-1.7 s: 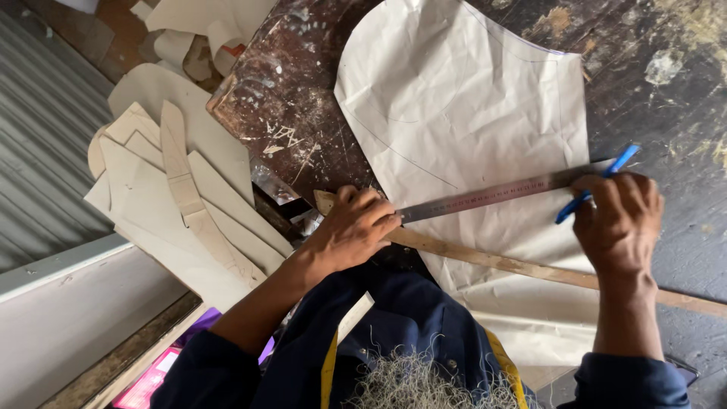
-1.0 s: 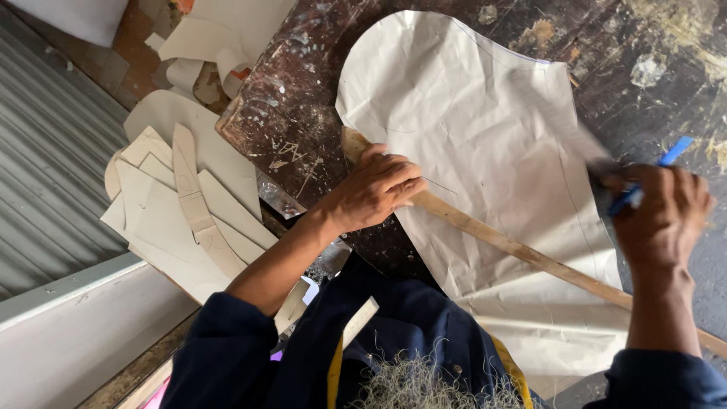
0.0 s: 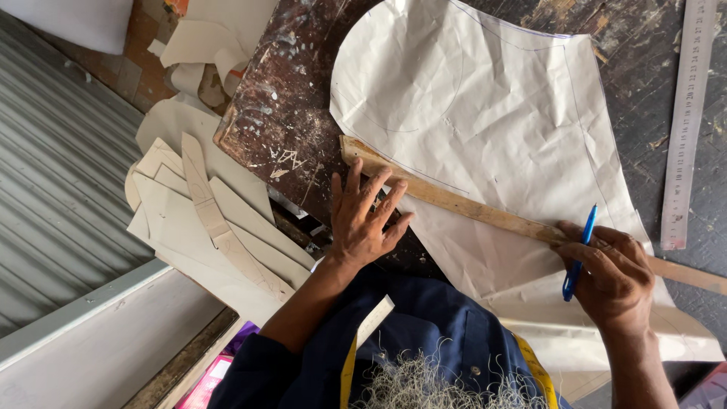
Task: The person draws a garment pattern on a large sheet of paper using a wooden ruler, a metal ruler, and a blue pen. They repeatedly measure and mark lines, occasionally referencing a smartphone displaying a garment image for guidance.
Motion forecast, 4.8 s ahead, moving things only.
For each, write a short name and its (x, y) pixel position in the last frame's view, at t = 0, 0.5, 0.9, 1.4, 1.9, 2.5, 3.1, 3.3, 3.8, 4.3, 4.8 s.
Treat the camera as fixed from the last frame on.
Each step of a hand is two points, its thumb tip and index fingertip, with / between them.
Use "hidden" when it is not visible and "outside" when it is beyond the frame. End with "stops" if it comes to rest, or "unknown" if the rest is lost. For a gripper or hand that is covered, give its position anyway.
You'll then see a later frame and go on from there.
curved wooden ruler: (540, 232) (537, 232) (531, 232) (525, 229) (522, 228) (530, 227) (530, 224) (527, 224) (532, 222) (524, 222) (519, 219)
blue pen: (580, 252) (566, 254) (563, 251) (556, 248) (551, 246) (558, 246) (554, 242) (556, 242) (516, 212) (555, 236) (543, 238)
left hand: (410, 216)/(403, 178) (409, 215)/(393, 173) (409, 216)/(388, 172) (408, 215)/(380, 167) (407, 214)/(374, 164) (417, 235)/(415, 183) (423, 231)/(417, 179) (429, 242)/(427, 183) (445, 249)/(453, 195) stops
right hand: (555, 245)/(565, 247) (542, 251)/(551, 249) (538, 246)/(549, 247) (531, 245)/(541, 244) (526, 243)/(537, 243) (537, 240)/(543, 240) (534, 238)/(540, 234) (535, 238)/(538, 231) (494, 202)/(498, 197) (528, 228)/(533, 218) (521, 228)/(526, 214)

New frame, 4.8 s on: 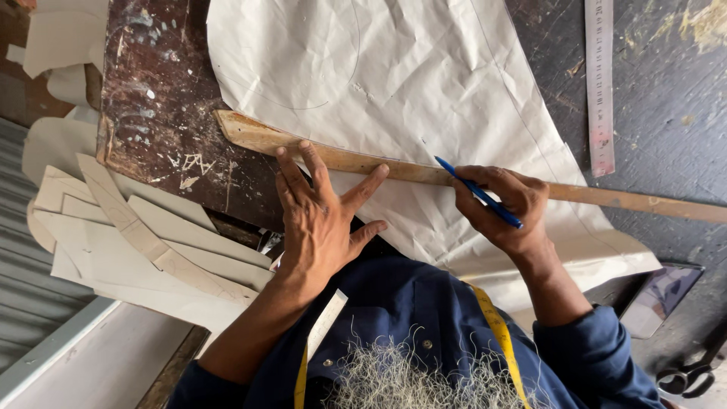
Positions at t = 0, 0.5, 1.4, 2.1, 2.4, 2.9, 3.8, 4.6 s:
curved wooden ruler: (454, 177) (451, 177) (466, 179) (507, 214) (441, 229) (482, 223) (469, 218) (464, 212)
blue pen: (479, 192) (471, 185) (501, 199) (572, 289) (494, 302) (497, 284) (482, 273) (475, 272)
left hand: (388, 223)/(382, 164) (390, 225)/(384, 162) (391, 224)/(381, 163) (281, 174)/(257, 148) (307, 61)/(289, 11) (345, 0)/outside outside (350, 4)/outside
right hand: (457, 187)/(459, 170) (453, 179)/(455, 166) (480, 184)/(479, 172) (556, 274)/(565, 261) (473, 295)/(490, 283) (481, 272)/(493, 265) (467, 260)/(481, 255) (465, 258)/(474, 257)

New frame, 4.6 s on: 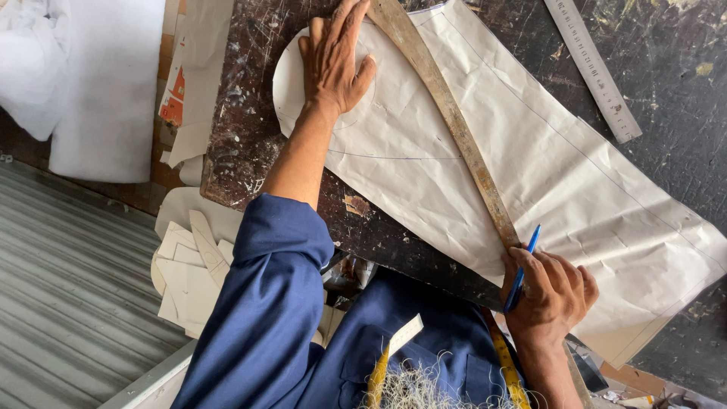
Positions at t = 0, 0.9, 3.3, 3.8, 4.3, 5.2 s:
curved wooden ruler: (494, 204) (496, 209) (485, 199) outside outside outside
blue pen: (523, 268) (522, 270) (549, 250) outside outside outside
left hand: (370, 60)/outside (376, 54)/outside (403, 73)/outside (449, 145)/(404, 91) (547, 223)/(511, 173) (541, 217)/(507, 172)
right hand: (509, 256)/(516, 251) (509, 259)/(515, 250) (515, 288)/(528, 261) outside outside outside

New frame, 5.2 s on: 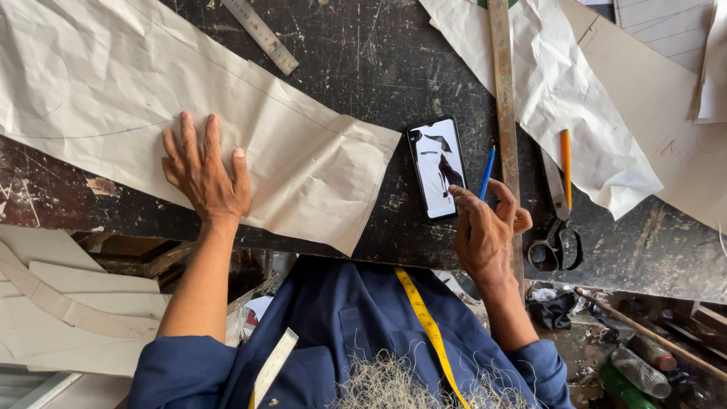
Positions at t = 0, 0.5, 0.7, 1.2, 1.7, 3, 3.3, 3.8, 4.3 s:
large paper sleeve pattern: (170, 108) (170, 108) (170, 108) (168, 118) (183, 116) (169, 87) (175, 103) (163, 93) (165, 102)
curved wooden ruler: (507, 119) (480, 84) (469, 68) (246, 156) stops
metal ruler: (244, 17) (244, 17) (244, 17) (244, 17) (244, 17) outside outside (273, 120) (279, 152)
blue pen: (486, 180) (530, 200) (560, 191) (576, 217) (575, 220) (291, 12) (296, 15) (320, 185) (348, 190)
left hand: (240, 149)/(212, 117) (236, 144)/(205, 112) (238, 142)/(205, 108) (291, 173)/(281, 164) (235, 214)/(234, 213) (285, 225)/(259, 184) (276, 226)/(255, 185) (243, 213)/(235, 186) (243, 212)/(233, 184)
right hand: (459, 202)/(454, 195) (493, 203)/(495, 190) (510, 211)/(518, 202) (523, 222)/(533, 213) (524, 226)/(533, 217) (285, 84)/(294, 60) (285, 71)/(281, 52) (295, 220)/(301, 205) (341, 223)/(340, 220)

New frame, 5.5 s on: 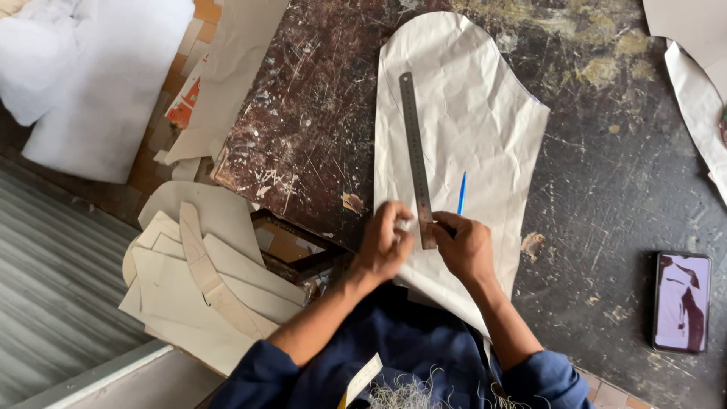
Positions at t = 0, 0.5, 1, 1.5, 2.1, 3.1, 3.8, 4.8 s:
metal ruler: (416, 159) (399, 153) (398, 152) (399, 151) (395, 155) (365, 145) (374, 148) (373, 147)
blue pen: (461, 195) (446, 182) (445, 192) (450, 198) (437, 199) outside outside outside
left hand: (409, 232)/(407, 217) (401, 152)/(391, 102) (402, 163)/(388, 105) (406, 162)/(387, 103) (396, 162)/(380, 102) (389, 155)/(389, 94) (383, 152)/(381, 102) (397, 192)/(386, 100)
right hand: (432, 224)/(436, 216) (414, 209)/(420, 199) (407, 225)/(418, 206) (412, 227)/(423, 211) (402, 231)/(413, 211) (704, 366)/outside (689, 352)/(715, 343) (688, 342)/outside

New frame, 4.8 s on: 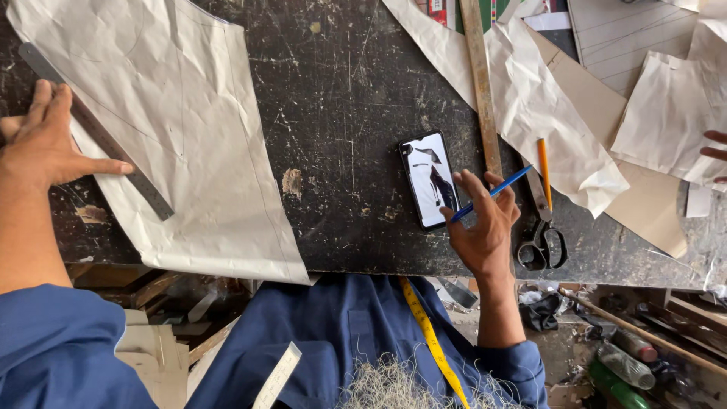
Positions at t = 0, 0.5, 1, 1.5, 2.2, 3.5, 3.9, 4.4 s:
large paper sleeve pattern: (165, 136) (165, 136) (165, 136) (165, 136) (163, 108) (204, 129) stops
metal ruler: (97, 131) (97, 131) (126, 141) (174, 118) (165, 122) (227, 111) (218, 91) (218, 91)
blue pen: (491, 194) (488, 198) (483, 201) (431, 235) (308, 232) (313, 244) stops
left hand: (141, 174)/(58, 70) (145, 172)/(74, 73) (153, 184)/(93, 87) (198, 158)/(160, 47) (178, 133)/(144, 79) (233, 130)/(222, 63) (226, 114)/(212, 39) (228, 126)/(213, 37)
right hand: (443, 212)/(466, 171) (445, 217)/(463, 179) (439, 217)/(457, 190) (386, 236)/(399, 214) (268, 276)/(285, 258) (291, 278)/(289, 251) (289, 276)/(288, 252) (285, 277)/(283, 253)

